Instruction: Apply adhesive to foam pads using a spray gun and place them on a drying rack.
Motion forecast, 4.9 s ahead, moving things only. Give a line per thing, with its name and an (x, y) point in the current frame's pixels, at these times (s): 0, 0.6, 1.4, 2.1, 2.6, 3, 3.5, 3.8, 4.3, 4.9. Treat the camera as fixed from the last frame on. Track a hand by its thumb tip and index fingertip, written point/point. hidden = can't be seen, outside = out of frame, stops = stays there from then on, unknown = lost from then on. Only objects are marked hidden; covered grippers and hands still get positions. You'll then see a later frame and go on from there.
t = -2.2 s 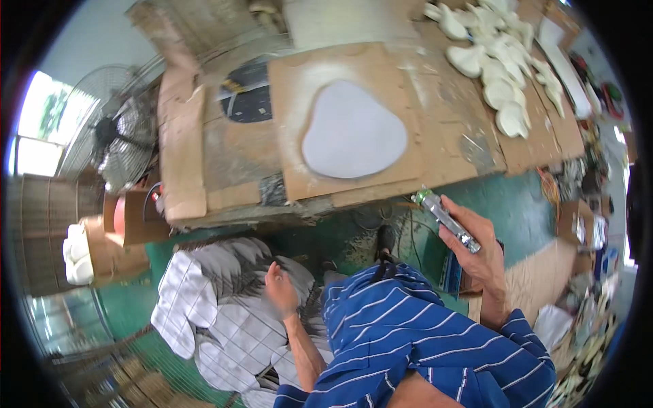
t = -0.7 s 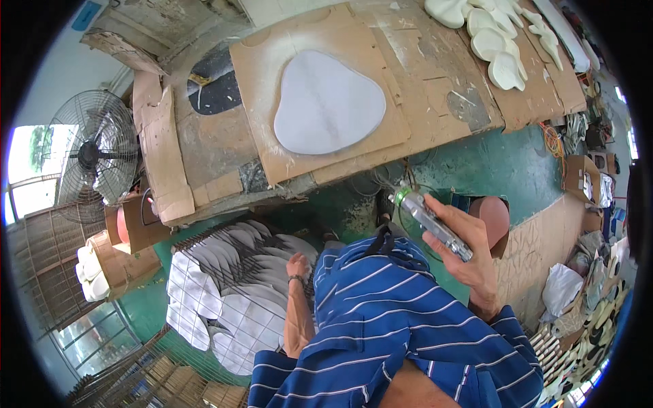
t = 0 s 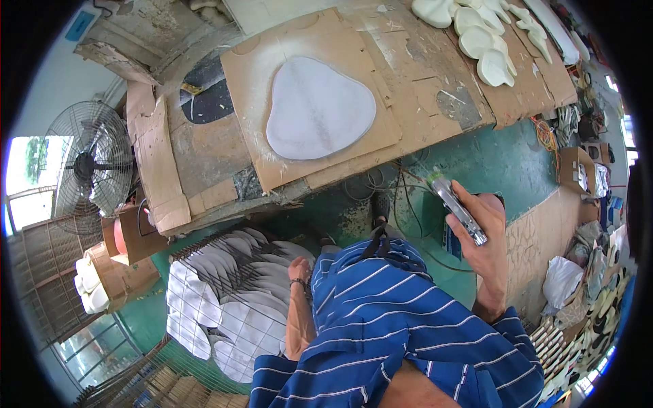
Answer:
metal spray gun with green collar: (457, 209) (457, 216) (461, 233) (452, 246) (465, 242) (479, 219) (456, 212) (396, 226) (319, 283) (355, 262)
saddle-shaped white foam pad: (317, 110) (317, 110) (317, 110) (317, 110) (319, 110) (322, 100) (209, 81) (231, 333) (228, 402) (240, 368)
left hand: (305, 259)/(303, 257) (308, 260)/(306, 257) (305, 246)/(303, 243) (288, 159)/(273, 154) (285, 159)/(278, 149) (280, 127)/(278, 118) (188, 172)/(177, 134) (241, 362)/(213, 347) outside (270, 364)/(269, 367)
right hand: (451, 218)/(455, 181) (449, 230)/(454, 189) (458, 246)/(461, 209) (459, 255)/(457, 206) (467, 255)/(471, 214) (474, 233)/(477, 196) (457, 227)/(447, 197) (406, 241)/(381, 221) (329, 289)/(302, 277) (362, 268)/(336, 248)

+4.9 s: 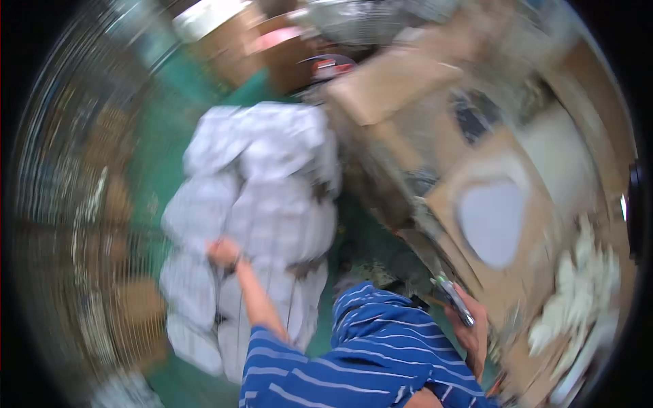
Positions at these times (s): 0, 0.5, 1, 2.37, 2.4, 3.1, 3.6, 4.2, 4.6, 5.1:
metal spray gun with green collar: (454, 300) (498, 342) (498, 342) (506, 344) (507, 344) (491, 355) (486, 356) (497, 369) (493, 366) (490, 357)
saddle-shaped white foam pad: (493, 221) (493, 221) (493, 221) (493, 221) (493, 221) (493, 221) (493, 221) (490, 220) (485, 217) (541, 193)
left hand: (220, 240)/(213, 239) (358, 234)/(360, 222) (335, 252)/(335, 244) (337, 251)/(337, 246) (338, 250)/(338, 245) (343, 252)/(343, 247) (423, 217)/(423, 210) (447, 204)/(446, 195) (450, 201)/(446, 198) (524, 176)/(533, 167)
right hand: (451, 307)/(459, 283) (488, 347)/(509, 335) (488, 347)/(512, 332) (498, 346)/(517, 334) (499, 346)/(518, 334) (484, 370)/(508, 344) (477, 364)/(503, 344) (489, 370)/(507, 359) (484, 370)/(505, 356) (481, 359)/(498, 348)

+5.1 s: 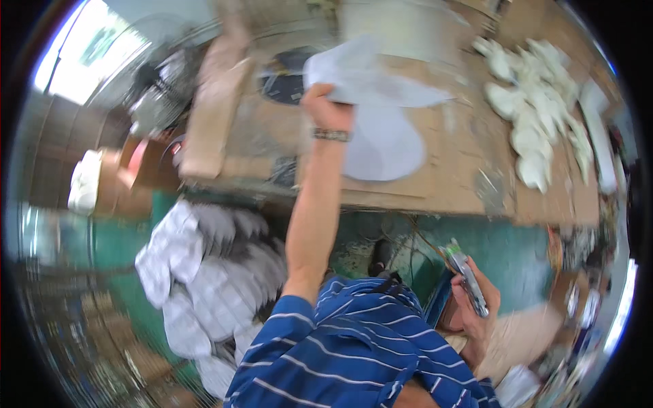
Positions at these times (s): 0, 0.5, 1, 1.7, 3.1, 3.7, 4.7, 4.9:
metal spray gun with green collar: (466, 277) (396, 253) (312, 265) (309, 260) (476, 266) (447, 243) (464, 271) (469, 273)
saddle-shaped white foam pad: (365, 79) (146, 294) (133, 251) (151, 276) stops
left hand: (328, 88)/(336, 67) (175, 275)/(165, 252) (122, 272)/(115, 263) (172, 275)/(168, 275) (299, 272)/(300, 268) (301, 272)/(302, 269) (304, 266)/(305, 262) (308, 267)/(308, 264)
right hand: (456, 288)/(469, 260) (398, 271)/(391, 243) (315, 278)/(304, 252) (312, 276)/(303, 248) (467, 278)/(482, 248) (441, 258)/(452, 220) (460, 284)/(470, 249) (465, 295)/(471, 256)

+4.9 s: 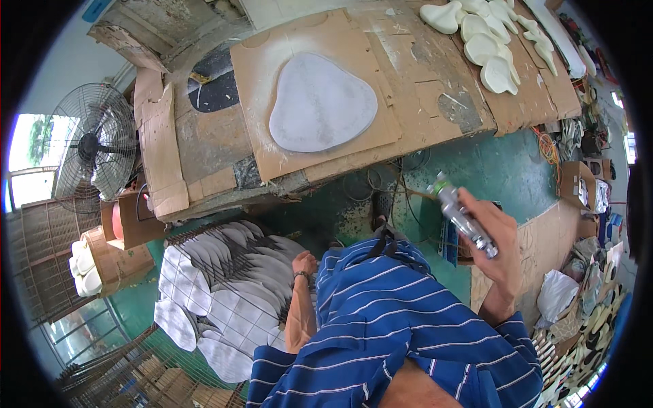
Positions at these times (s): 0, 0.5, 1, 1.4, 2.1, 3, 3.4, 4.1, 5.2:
metal spray gun with green collar: (463, 216) (452, 241) (484, 219) (468, 212) (378, 225) (351, 247) (421, 207) (437, 221) (444, 185)
saddle-shaped white foam pad: (320, 105) (320, 105) (322, 104) (322, 88) (169, 287) (183, 285) stops
left hand: (309, 253)/(309, 249) (295, 169)/(290, 165) (293, 149)/(284, 146) (287, 105)/(288, 94) (174, 305)/(157, 292) (212, 316)/(213, 314) (277, 243)/(273, 236) (305, 265)/(305, 262) (307, 260)/(308, 257)
right hand: (468, 240)/(459, 198) (464, 263)/(453, 210) (486, 241)/(486, 191) (466, 227)/(467, 187) (387, 236)/(365, 213) (360, 260)/(338, 235) (416, 225)/(418, 186) (436, 231)/(432, 193) (440, 196)/(442, 158)

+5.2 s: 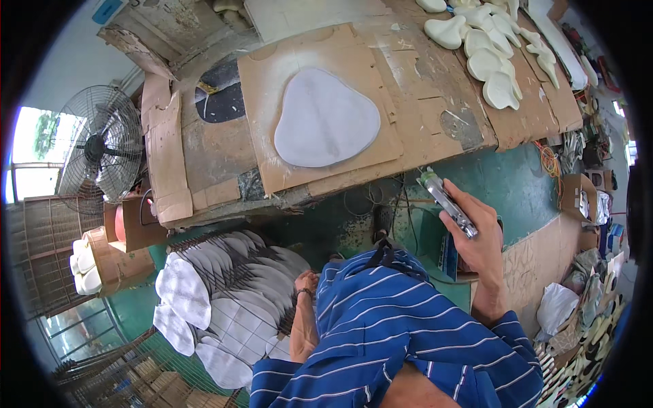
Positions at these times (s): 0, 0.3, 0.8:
metal spray gun with green collar: (448, 203) (454, 225) (458, 255)
left hand: (310, 272)/(311, 269) (309, 262)/(309, 258) (311, 230)/(311, 225)
right hand: (444, 214)/(447, 177) (451, 237)/(455, 200) (462, 279)/(458, 227)

